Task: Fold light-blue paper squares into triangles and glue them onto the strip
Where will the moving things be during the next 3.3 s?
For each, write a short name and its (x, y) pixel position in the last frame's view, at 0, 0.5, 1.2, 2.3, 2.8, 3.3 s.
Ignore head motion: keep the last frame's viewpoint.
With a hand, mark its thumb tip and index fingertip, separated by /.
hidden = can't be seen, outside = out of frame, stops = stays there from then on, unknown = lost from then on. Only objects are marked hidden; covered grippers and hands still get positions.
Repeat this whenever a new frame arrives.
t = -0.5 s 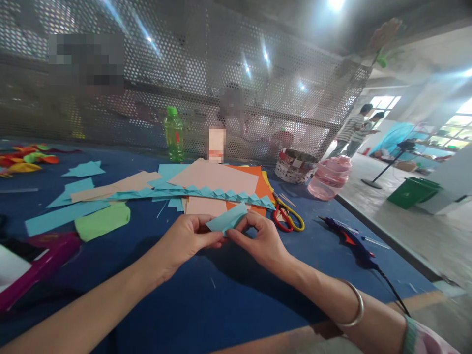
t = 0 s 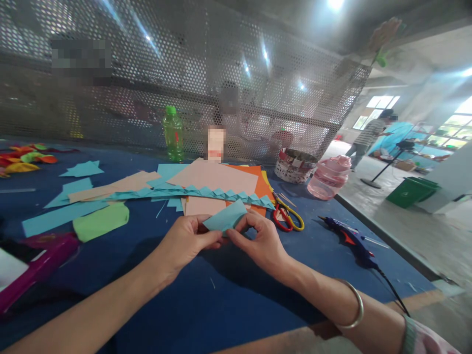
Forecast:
light-blue paper square: (226, 217) (227, 216) (228, 222) (225, 220) (223, 208) (224, 214)
left hand: (232, 236)/(228, 229) (228, 233)/(226, 231) (229, 235)/(227, 230) (223, 234)/(218, 230) (223, 226)/(217, 224) (232, 234)/(227, 218)
right hand: (230, 231)/(239, 239) (226, 231)/(240, 204) (227, 233)/(239, 205) (228, 231)/(238, 212) (238, 217)/(243, 202) (232, 221)/(238, 228)

